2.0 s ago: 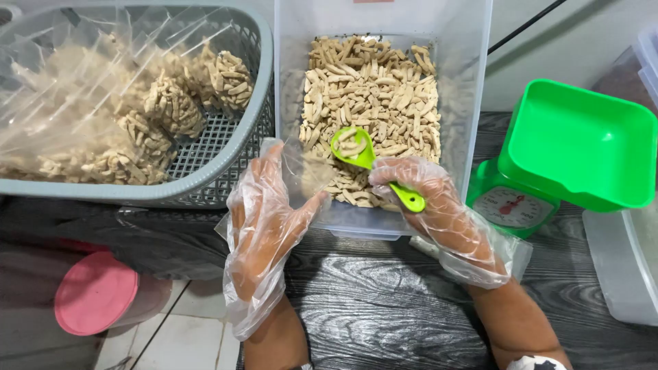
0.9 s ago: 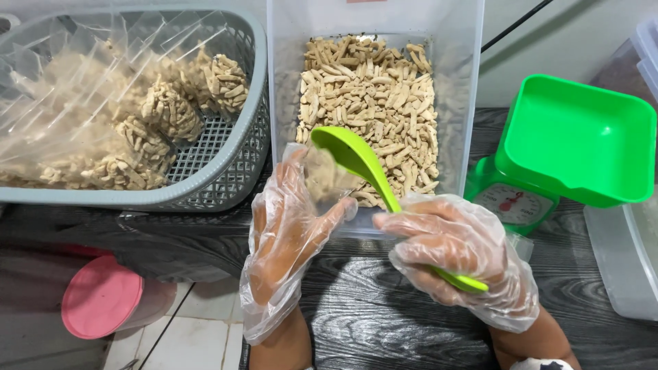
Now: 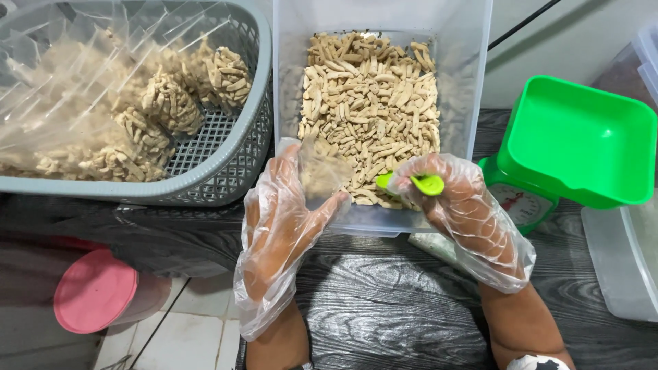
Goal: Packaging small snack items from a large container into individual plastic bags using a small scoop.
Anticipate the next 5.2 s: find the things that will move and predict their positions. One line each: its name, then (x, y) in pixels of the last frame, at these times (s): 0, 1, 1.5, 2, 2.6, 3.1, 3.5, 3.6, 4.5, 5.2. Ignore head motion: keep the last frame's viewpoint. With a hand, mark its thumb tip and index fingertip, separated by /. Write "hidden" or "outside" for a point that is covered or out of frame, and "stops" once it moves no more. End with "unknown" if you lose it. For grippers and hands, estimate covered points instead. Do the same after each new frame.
lime green plastic scoop: (405, 183) (406, 158) (437, 155) (434, 175) (431, 179) (384, 190) (385, 190) (388, 186) (388, 143) (376, 170)
clear cone-shaped plastic bag: (322, 178) (325, 177) (329, 178) (335, 178) (326, 176) (314, 187) (316, 187) (312, 185) (304, 185) (311, 183)
left hand: (346, 194)/(292, 146) (345, 198)/(298, 147) (334, 188)/(350, 199) (358, 201)/(318, 164) (352, 193)/(304, 140) (337, 189)/(284, 139) (338, 189)/(282, 139) (335, 188)/(278, 138) (325, 204)/(271, 146) (336, 199)/(283, 147)
right hand: (403, 182)/(403, 179) (410, 158)/(408, 154) (457, 163)/(482, 151) (461, 206)/(485, 204) (463, 242)/(476, 224) (381, 180)/(392, 179) (382, 179)/(389, 179) (390, 176)/(394, 171) (383, 140)/(381, 136) (372, 159)/(372, 166)

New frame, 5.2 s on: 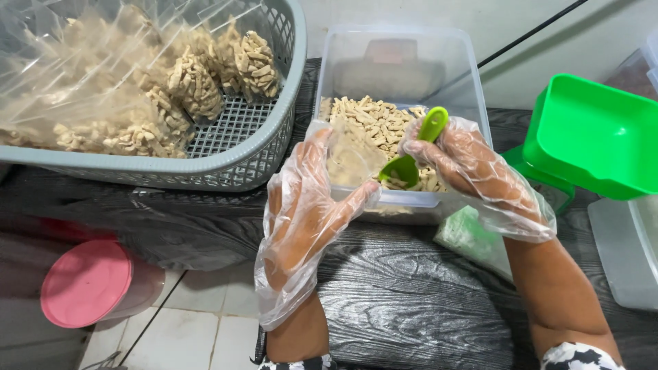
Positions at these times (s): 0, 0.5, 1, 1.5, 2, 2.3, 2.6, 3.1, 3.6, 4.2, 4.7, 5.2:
lime green plastic scoop: (413, 154) (448, 152) (481, 124) (478, 150) (483, 132) (441, 151) (449, 157) (451, 155) (461, 147) (487, 130) (477, 157) (428, 146)
clear cone-shaped plastic bag: (350, 164) (359, 167) (358, 166) (368, 164) (366, 165) (363, 164) (364, 165) (364, 165) (365, 165) (364, 165) (367, 165) (360, 168)
left hand: (373, 182)/(323, 128) (386, 191)/(334, 133) (379, 187)/(330, 134) (391, 183)/(345, 127) (386, 183)/(338, 128) (384, 185)/(338, 130) (383, 185)/(337, 130) (384, 185)/(338, 131) (386, 186)/(339, 130) (388, 185)/(341, 130) (390, 184)/(343, 125) (384, 185)/(338, 129)
right hand: (411, 143)/(409, 150) (465, 125)/(463, 128) (522, 103)/(528, 107) (508, 179)/(522, 167) (494, 161)/(503, 146) (455, 158)/(442, 150) (453, 147)/(445, 160) (454, 133)/(451, 147) (487, 108)/(479, 129) (552, 91)/(536, 101) (512, 195)/(534, 185) (436, 152)/(429, 155)

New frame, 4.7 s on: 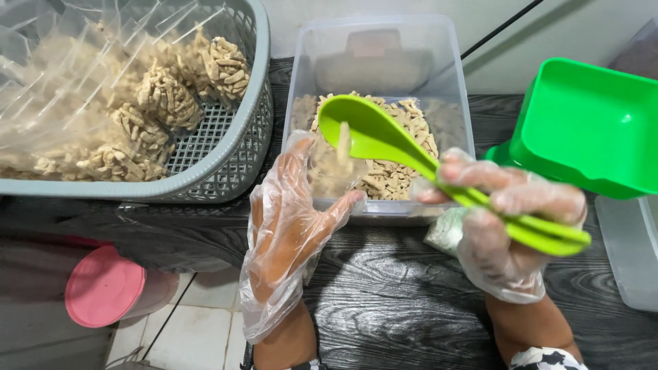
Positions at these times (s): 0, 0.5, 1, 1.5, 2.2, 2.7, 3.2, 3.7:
lime green plastic scoop: (432, 171) (398, 150) (413, 162) (434, 147) (474, 122) (442, 172) (489, 146) (431, 140)
clear cone-shaped plastic bag: (333, 175) (329, 177) (329, 178) (329, 178) (335, 176) (337, 175) (316, 188) (330, 201)
left hand: (358, 193)/(306, 134) (354, 193)/(303, 138) (354, 194)/(301, 138) (353, 195)/(303, 138) (358, 193)/(306, 136) (363, 194)/(306, 135) (344, 184)/(284, 127) (359, 199)/(312, 136)
right hand: (472, 210)/(489, 202) (406, 156)/(400, 160) (424, 134)/(406, 157) (476, 102)/(457, 118) (579, 116)/(576, 109) (505, 241)/(511, 226) (556, 206)/(574, 188) (431, 126)/(448, 121)

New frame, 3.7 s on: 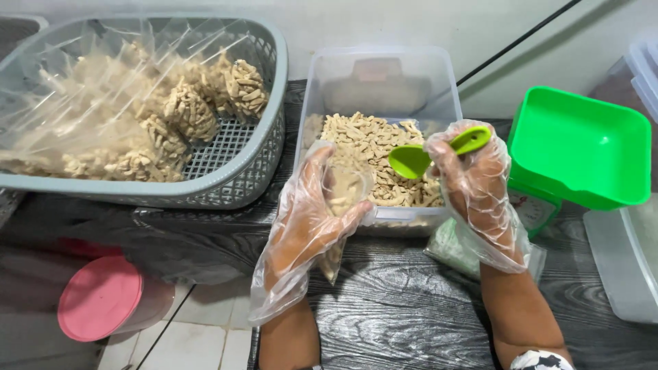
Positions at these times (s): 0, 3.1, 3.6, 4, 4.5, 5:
lime green plastic scoop: (434, 153) (427, 87) (419, 168) (406, 168) (393, 170) (409, 166)
clear cone-shaped plastic bag: (341, 206) (358, 244) (332, 204) (335, 191) (330, 198) (334, 193)
large clear plastic container of snacks: (378, 140) (376, 115) (389, 113) stops
left hand: (368, 204)/(327, 147) (387, 251)/(358, 210) (363, 194)/(303, 142) (364, 187)/(325, 133) (358, 191)/(324, 145) (358, 189)/(327, 144)
right hand: (434, 140)/(448, 136) outside/(434, 25) (415, 131)/(412, 150) (410, 149)/(421, 145) (398, 145)/(408, 140) (396, 148)/(407, 151)

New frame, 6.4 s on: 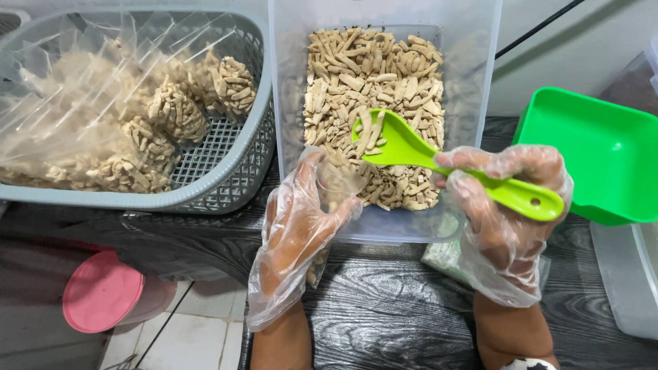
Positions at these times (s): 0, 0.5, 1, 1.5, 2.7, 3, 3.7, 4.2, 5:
lime green plastic scoop: (440, 163) (412, 200) (444, 187) (421, 184) (406, 167) (405, 169) (440, 163) (408, 204) (389, 180)
clear cone-shaped plastic bag: (334, 193) (339, 194) (316, 208) (314, 211) (328, 202) (332, 197) (335, 196) (336, 196) (303, 202)
left hand: (352, 202)/(320, 150) (358, 202)/(321, 149) (339, 199)/(300, 151) (347, 213)/(312, 156) (349, 197)/(317, 151) (350, 200)/(318, 151) (351, 203)/(322, 153) (355, 199)/(324, 149) (332, 191)/(293, 147)
right hand: (455, 180)/(497, 173) (460, 267)/(444, 249) (458, 203)/(484, 201) (414, 155)/(440, 143) (408, 145)/(415, 145) (418, 150)/(416, 159) (460, 183)/(486, 174) (423, 265)/(443, 256) (397, 177)/(395, 173)

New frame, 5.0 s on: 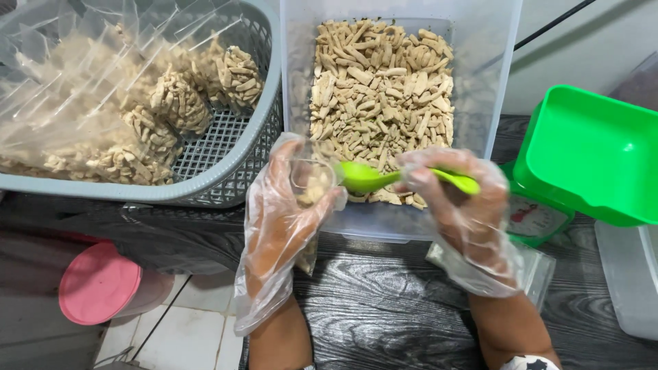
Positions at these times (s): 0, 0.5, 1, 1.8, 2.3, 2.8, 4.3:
lime green plastic scoop: (401, 177) (370, 175) (419, 170) (455, 169) (413, 206) (464, 178) (411, 157)
clear cone-shaped plastic bag: (311, 197) (317, 191) (321, 192) (337, 192) (340, 188) (310, 211) (323, 199)
left hand: (342, 187)/(302, 141) (341, 188)/(303, 142) (340, 190)/(308, 142) (357, 195)/(327, 146) (361, 195)/(326, 144) (327, 220)/(304, 148) (355, 195)/(313, 145)
right hand: (411, 173)/(407, 169) (374, 168)/(368, 164) (426, 166)/(424, 160) (483, 202)/(524, 184) (435, 286)/(453, 282) (509, 262)/(479, 235) (416, 169)/(414, 169)

